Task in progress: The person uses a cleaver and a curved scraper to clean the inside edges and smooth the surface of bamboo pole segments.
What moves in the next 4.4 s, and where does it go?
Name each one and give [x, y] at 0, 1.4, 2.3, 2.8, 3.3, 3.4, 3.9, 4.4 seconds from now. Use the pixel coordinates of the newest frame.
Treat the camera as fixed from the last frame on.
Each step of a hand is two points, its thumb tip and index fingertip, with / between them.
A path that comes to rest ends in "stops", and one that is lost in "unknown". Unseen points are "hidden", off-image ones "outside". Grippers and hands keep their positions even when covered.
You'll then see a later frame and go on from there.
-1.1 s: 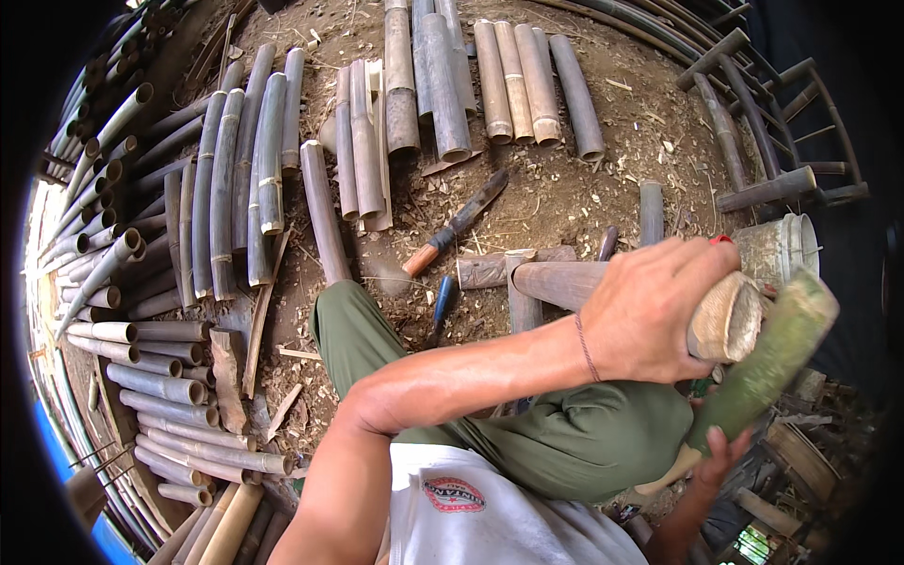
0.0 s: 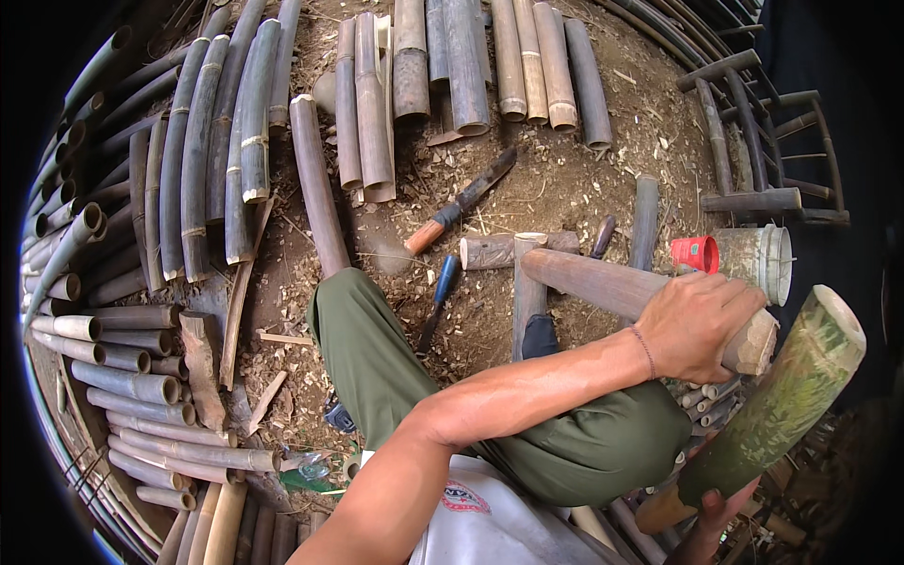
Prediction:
green bamboo mallet: [770, 403] [787, 460] [780, 416] [796, 476] [756, 414] [767, 424] [756, 419] [754, 452]
left hand: [721, 368]/[758, 298] [711, 389]/[750, 325] [709, 385]/[743, 322] [711, 385]/[744, 323] [711, 380]/[742, 320] [708, 380]/[740, 318] [710, 375]/[741, 314] [702, 369]/[737, 306]
right hand: [711, 495]/[741, 430] [710, 506]/[761, 447] [723, 488]/[760, 431] [729, 492]/[765, 446] [694, 470]/[750, 440] [707, 485]/[745, 440] [671, 475]/[733, 443] [667, 482]/[729, 449]

